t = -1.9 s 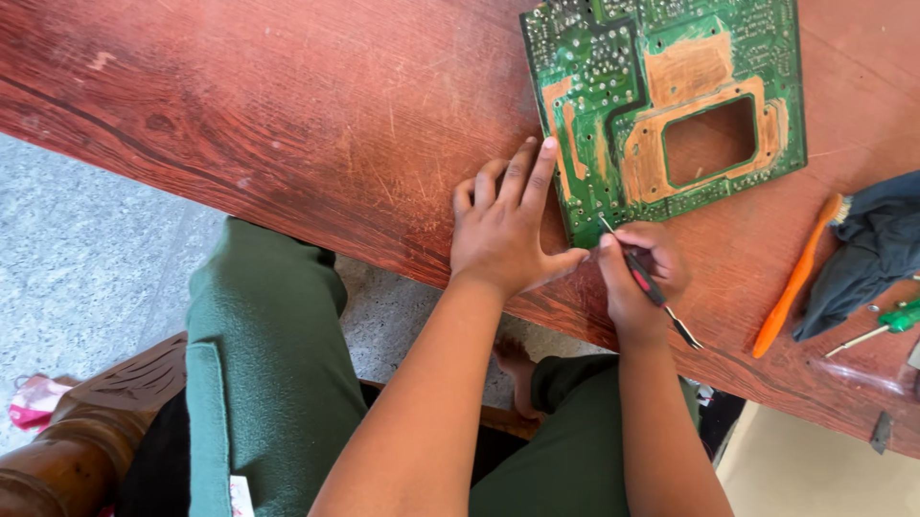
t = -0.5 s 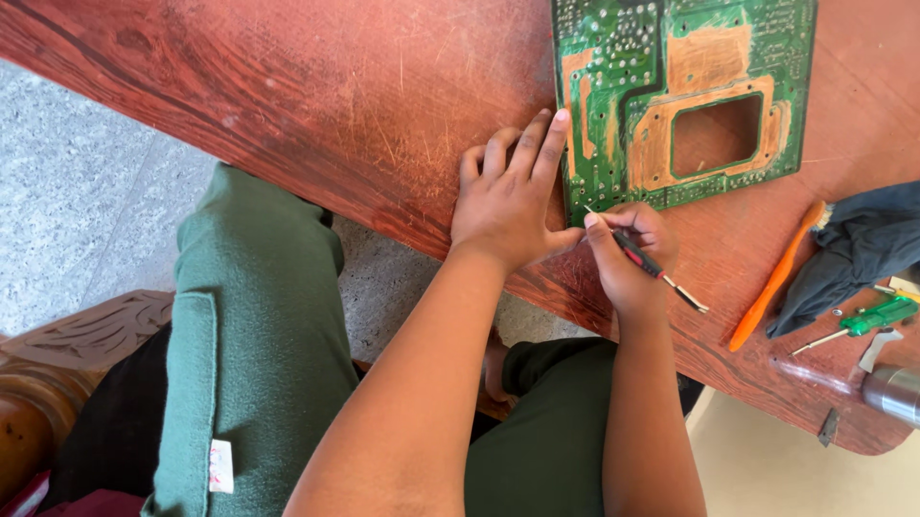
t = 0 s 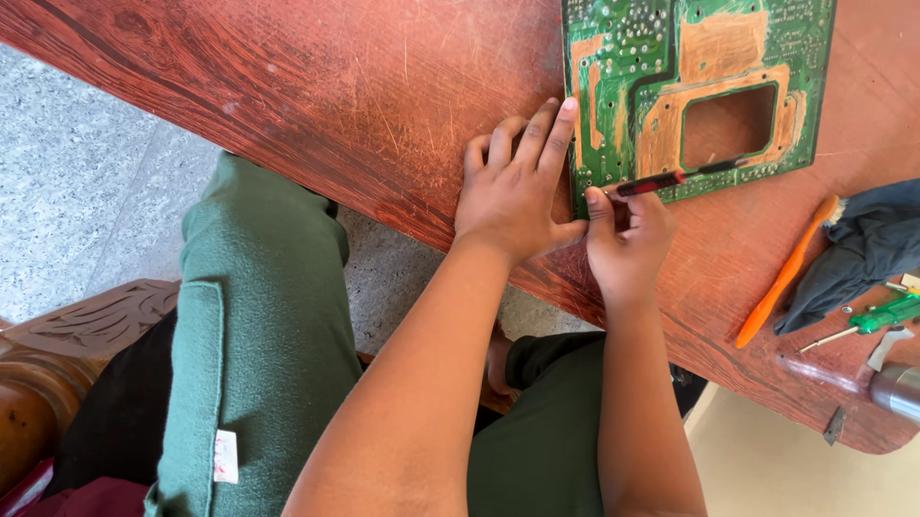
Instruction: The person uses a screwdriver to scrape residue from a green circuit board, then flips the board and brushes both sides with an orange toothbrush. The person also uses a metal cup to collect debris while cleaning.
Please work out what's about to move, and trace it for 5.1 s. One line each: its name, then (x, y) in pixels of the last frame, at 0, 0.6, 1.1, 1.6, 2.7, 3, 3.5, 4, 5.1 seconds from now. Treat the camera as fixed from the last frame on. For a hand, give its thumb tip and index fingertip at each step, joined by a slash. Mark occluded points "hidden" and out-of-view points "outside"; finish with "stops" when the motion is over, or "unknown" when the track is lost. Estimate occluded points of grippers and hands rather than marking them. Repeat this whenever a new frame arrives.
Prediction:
green and brown circuit board: (693, 40) (681, 42) (680, 40) (690, 62) (689, 73) (692, 77) (679, 92) (679, 96) (676, 136)
red and black scraper tool: (654, 182) (599, 125) (728, 169) (696, 221) (623, 249) (614, 258) (618, 243) (641, 237) (654, 231)
left hand: (579, 233)/(565, 101) (577, 220)/(564, 98) (585, 230)/(564, 97) (587, 233)/(569, 105) (589, 234)/(572, 107) (587, 233)/(573, 109) (583, 236)/(573, 113) stops
right hand: (594, 190)/(603, 199) (593, 171)/(599, 173) (658, 181)/(657, 202) (629, 200)/(646, 202) (608, 196)/(617, 206) (605, 203)/(609, 204) (602, 206)/(605, 214) (593, 205)/(601, 211) (611, 195)/(623, 216)

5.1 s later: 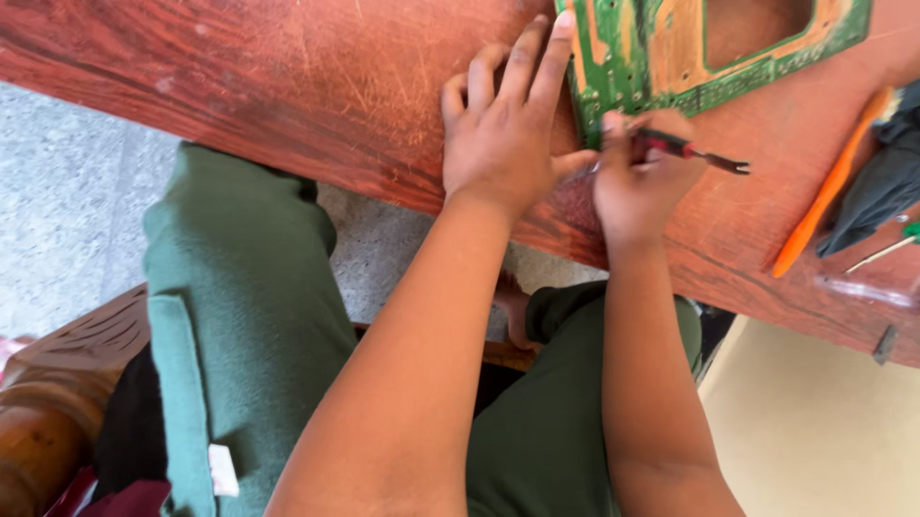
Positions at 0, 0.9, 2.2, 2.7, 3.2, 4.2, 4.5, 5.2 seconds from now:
green and brown circuit board: (683, 17) (689, 10) outside (675, 3) outside (686, 10) (684, 18) outside
red and black scraper tool: (667, 144) (750, 156) (650, 186) (631, 189) (636, 185) (625, 187) (635, 181) (798, 166)
left hand: (582, 166)/(559, 18) (590, 177)/(564, 31) (582, 173)/(562, 21) (583, 169)/(564, 23) (592, 164)/(569, 17) (597, 160)/(576, 11) (592, 161)/(577, 12) (602, 130)/(566, 30)
right hand: (612, 110)/(629, 133) (758, 168)/(717, 205) (654, 211)/(651, 194) (628, 196)/(633, 209) (634, 195)/(640, 207) (620, 201)/(631, 215) (623, 190)/(631, 206) (781, 162)/(784, 180)

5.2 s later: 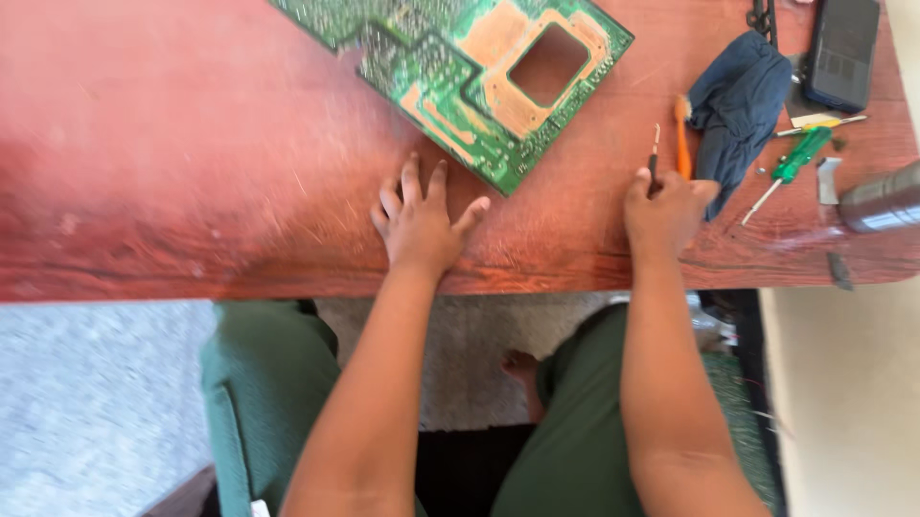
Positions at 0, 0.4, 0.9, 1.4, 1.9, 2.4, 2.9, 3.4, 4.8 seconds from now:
green and brown circuit board: (453, 36) (442, 23) (364, 14) (478, 37) (428, 93) (439, 96) (435, 93) (437, 86) (442, 105)
red and black scraper tool: (653, 169) (626, 184) stops
orange toothbrush: (683, 144) (663, 149) (703, 136) outside outside outside (738, 30) (711, 35) (710, 37)
metal cup: (883, 201) (883, 201) (883, 201) (883, 201) (882, 213) (865, 191) (658, 72) (639, 89) (668, 63)
left hand: (487, 204)/(437, 157) (440, 127)/(422, 133) (276, 33)/(264, 3) (524, 112)/(522, 73) (482, 201)/(460, 192) (475, 201)/(455, 189) (474, 210)/(451, 195) (483, 204)/(452, 188) (496, 212)/(467, 193)
right hand: (642, 172)/(656, 183) (653, 165)/(673, 173) (691, 174)/(694, 179) outside (866, 230)/outside (840, 219)/outside (633, 102)/(704, 55) (610, 106)/(679, 61) (711, 36)/(729, 26)

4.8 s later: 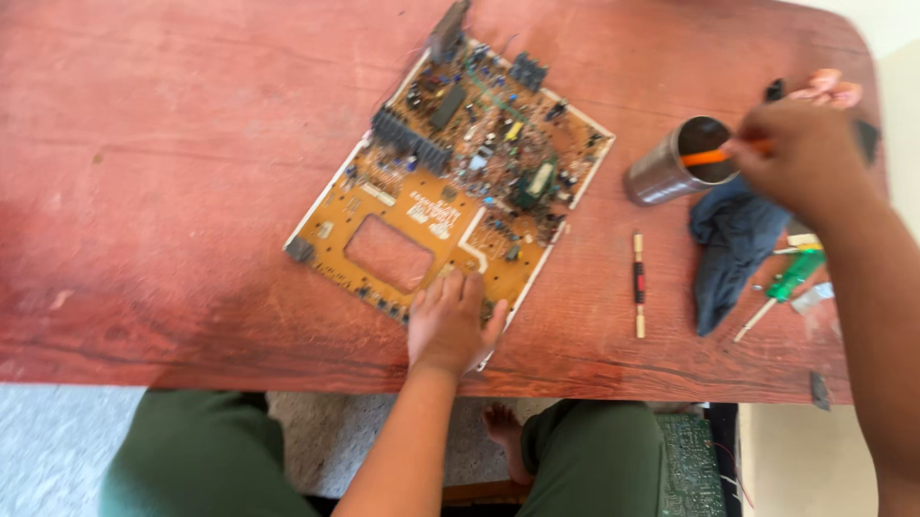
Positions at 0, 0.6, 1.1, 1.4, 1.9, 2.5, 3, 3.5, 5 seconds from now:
green and brown circuit board: (457, 194) (460, 187) (447, 193) (453, 200) (445, 239) (448, 226) (454, 201) (442, 205) (397, 211)
orange toothbrush: (726, 152) (728, 159) (813, 161) (541, 374) (536, 345) (533, 314) (613, 248) (584, 167) (500, 140)
left hand: (503, 302)/(475, 279) (500, 299)/(474, 277) (439, 302)/(420, 278) (373, 298)/(359, 276) (366, 309)/(352, 298) (363, 301)/(347, 290) (373, 293)/(360, 274) (317, 281)/(298, 253) (307, 239)/(245, 204)
right hand: (727, 152)/(745, 144) (752, 151)/(767, 157) (844, 206)/(822, 220) (577, 422)/(575, 401) (549, 392)/(558, 386) (570, 334)/(587, 332) (635, 308)/(644, 311) (595, 212)/(600, 218) (520, 181)/(530, 190)

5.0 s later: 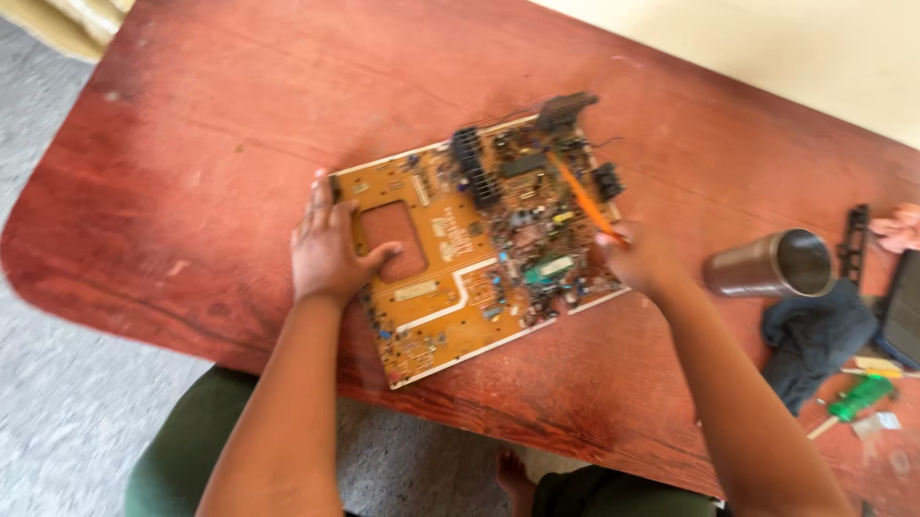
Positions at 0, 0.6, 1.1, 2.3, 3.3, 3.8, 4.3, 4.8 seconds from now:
green and brown circuit board: (482, 241) (488, 242) (483, 239) (486, 236) (478, 328) (461, 321) (475, 320) (477, 318)
orange toothbrush: (585, 198) (585, 224) (559, 212) (587, 277) (626, 341) (566, 306) (593, 303) (610, 299)
left hand: (397, 249)/(350, 205) (385, 235)/(353, 203) (382, 232)/(346, 202) (377, 224)/(353, 202) (367, 291)/(381, 243) (425, 363)/(412, 256) (428, 356)/(418, 257) (427, 356)/(420, 255)
right hand: (596, 239)/(603, 249) (598, 262)/(609, 272) (580, 252)/(585, 249) (608, 327)/(623, 334) (640, 390)/(647, 383) (582, 365)/(587, 360) (600, 355)/(604, 342) (616, 355)/(619, 339)

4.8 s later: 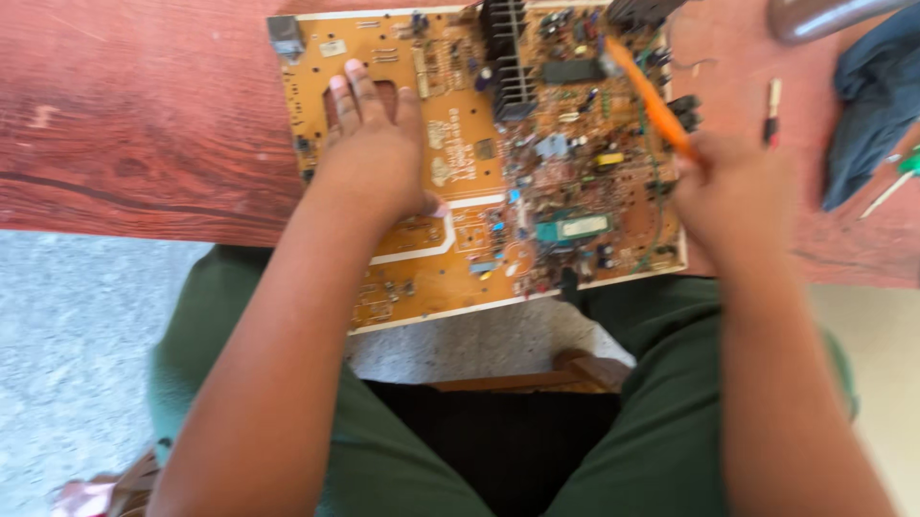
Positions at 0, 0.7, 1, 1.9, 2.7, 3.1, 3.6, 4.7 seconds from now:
green and brown circuit board: (486, 161) (505, 172) (497, 176) (481, 155) (479, 161) (480, 160) (483, 157) (489, 136)
orange toothbrush: (654, 103) (613, 93) (604, 108) (591, 64) (575, 71) (571, 91) (551, 90) (553, 77)
left hand: (434, 218)/(396, 86) (435, 220)/(404, 86) (432, 213)/(399, 80) (431, 203)/(394, 77) (408, 149)/(399, 88) (413, 156)/(399, 95) (414, 154)/(400, 88) (490, 186)/(486, 54)
right hand: (664, 175)/(666, 155) (638, 146)/(640, 129) (621, 162)/(625, 159) (616, 134)/(625, 133) (587, 135)/(594, 131) (598, 157)/(607, 159) (572, 144)/(569, 159) (570, 150)/(566, 160)

